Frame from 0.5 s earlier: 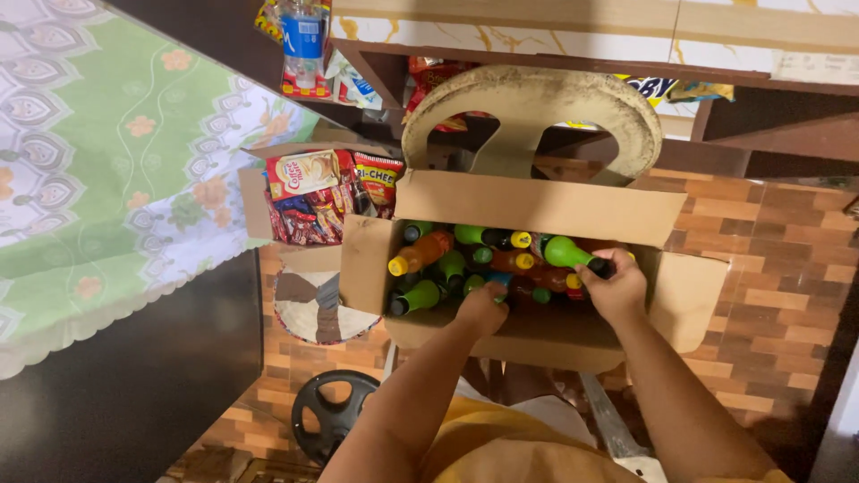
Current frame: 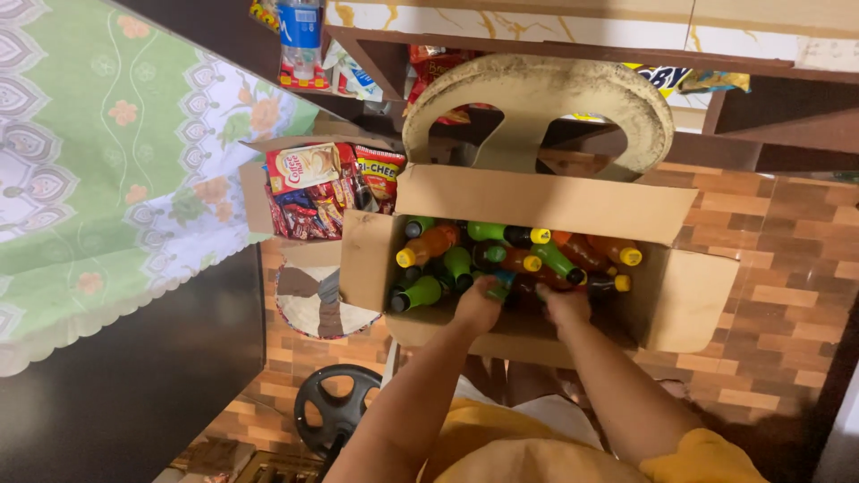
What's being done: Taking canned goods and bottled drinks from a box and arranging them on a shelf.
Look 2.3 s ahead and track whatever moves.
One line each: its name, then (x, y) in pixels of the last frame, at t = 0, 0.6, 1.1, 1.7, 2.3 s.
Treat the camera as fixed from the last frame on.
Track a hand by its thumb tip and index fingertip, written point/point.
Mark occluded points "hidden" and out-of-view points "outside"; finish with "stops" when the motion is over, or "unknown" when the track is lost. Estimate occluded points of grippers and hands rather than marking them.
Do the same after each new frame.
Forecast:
iced tea bottle with blue label: (518, 287) (551, 321) (557, 351) (616, 464) outside
green soda bottle with black cap: (489, 290) (491, 311) hidden hidden hidden
left hand: (499, 294)/(493, 279) (488, 294)/(489, 285) (492, 291)/(530, 299) outside/(578, 327) outside/(578, 360)
right hand: (538, 286)/(555, 293) (567, 329)/(574, 306) (655, 343)/(634, 304) (706, 343)/(691, 289) outside/(655, 471)

